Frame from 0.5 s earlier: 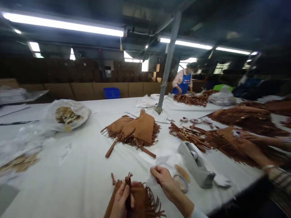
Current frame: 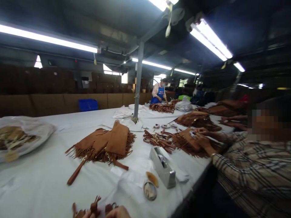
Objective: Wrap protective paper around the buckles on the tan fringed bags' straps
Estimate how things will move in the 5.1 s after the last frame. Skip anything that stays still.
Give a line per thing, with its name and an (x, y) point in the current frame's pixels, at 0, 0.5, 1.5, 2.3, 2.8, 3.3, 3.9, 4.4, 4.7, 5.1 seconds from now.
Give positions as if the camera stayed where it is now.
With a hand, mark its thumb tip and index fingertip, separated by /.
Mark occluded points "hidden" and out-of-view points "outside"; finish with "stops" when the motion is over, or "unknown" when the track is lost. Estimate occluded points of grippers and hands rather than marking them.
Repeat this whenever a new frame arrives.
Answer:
translucent white paper sleeve: (111, 200) (103, 217) (101, 194) (102, 193) (103, 190) (102, 194) (105, 189) (105, 188) (104, 191) (109, 173)

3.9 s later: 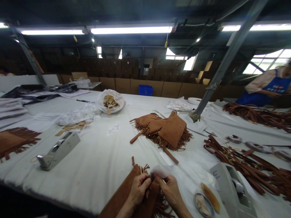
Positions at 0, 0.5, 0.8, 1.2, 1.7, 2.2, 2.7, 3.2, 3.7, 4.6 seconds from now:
tan fringed bag: (136, 198) (137, 198) (137, 197) (143, 194) (145, 191) (147, 188) (148, 189) (142, 189) (140, 190) (149, 195)
translucent white paper sleeve: (161, 171) (160, 170) (159, 172) (165, 161) (167, 152) (155, 155) (165, 148) (160, 151) (152, 158) (152, 159)
left hand: (151, 177)/(153, 182) (152, 176)/(153, 182) (151, 175)/(153, 183) (150, 172)/(152, 175) (146, 166)/(146, 169) (146, 164)/(147, 169) (148, 166)/(146, 172) (143, 167)/(143, 169) (137, 163)/(138, 162) (147, 171)/(147, 166)
right hand: (154, 172)/(152, 173) (155, 173)/(153, 172) (152, 176)/(149, 174) (158, 164)/(156, 166) (157, 156)/(157, 160) (151, 159)/(150, 164) (155, 154)/(154, 160) (149, 156)/(149, 163) (141, 165)/(140, 170) (148, 165)/(148, 167)

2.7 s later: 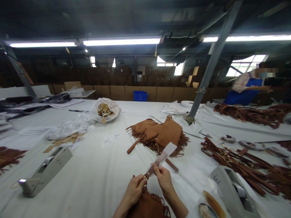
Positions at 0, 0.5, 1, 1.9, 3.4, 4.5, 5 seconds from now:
tan fringed bag: (148, 206) (142, 207) (140, 208) (150, 213) (152, 212) (142, 214) (143, 212)
translucent white paper sleeve: (163, 157) (157, 160) (150, 169) (150, 170) (152, 179) (150, 171) (152, 170)
piece of clear tape: hidden hidden hidden hidden outside (141, 181) (143, 178)
left hand: (147, 179)/(145, 186) (141, 181)/(142, 182) (135, 176)/(136, 175) (146, 185)/(145, 178) (143, 188)/(141, 184) (141, 180)/(141, 182) (142, 180)/(144, 176)
right hand: (153, 164)/(152, 171) (147, 167)/(147, 175) (139, 179)/(139, 184) (147, 177)/(146, 180) outside (143, 177)/(143, 187) (143, 176)/(144, 182)

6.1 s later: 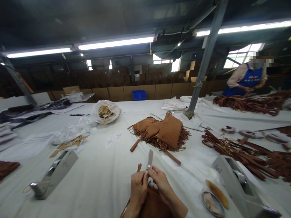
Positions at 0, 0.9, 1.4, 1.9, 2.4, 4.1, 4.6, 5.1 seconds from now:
tan fringed bag: (151, 204) (144, 199) (147, 199) (159, 210) (141, 197) (149, 198) (150, 201) (149, 198)
translucent white paper sleeve: (150, 162) (151, 152) (150, 166) (164, 169) (145, 175) (157, 159) stops
right hand: (147, 169)/(147, 167) (145, 152)/(141, 151) (148, 155)/(146, 160) (150, 171)/(148, 172) (209, 170)/(207, 176) (150, 169)/(150, 170) (148, 176)/(151, 179) (152, 162)/(154, 166)

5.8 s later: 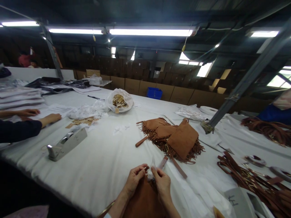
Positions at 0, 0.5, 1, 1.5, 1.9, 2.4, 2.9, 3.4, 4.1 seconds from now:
translucent white paper sleeve: (151, 172) (149, 174) (156, 165) (150, 167) (150, 170) (150, 171) (150, 171) (151, 170) (152, 171)
right hand: (151, 167)/(150, 168) (149, 171)/(149, 173) (155, 164)/(156, 164) (150, 166)/(149, 170) (152, 165)/(152, 172) (153, 166)/(154, 170) (153, 164)/(153, 173) (155, 164)/(154, 168) (155, 162)/(154, 167)

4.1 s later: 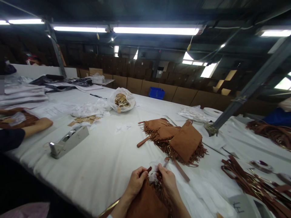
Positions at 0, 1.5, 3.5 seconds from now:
translucent white paper sleeve: (154, 173) (147, 168) (151, 167)
left hand: (148, 171)/(149, 175) (143, 175)/(143, 175) (148, 171)/(148, 173)
right hand: (158, 164)/(156, 169) (142, 173)/(143, 174) (146, 169)/(149, 172)

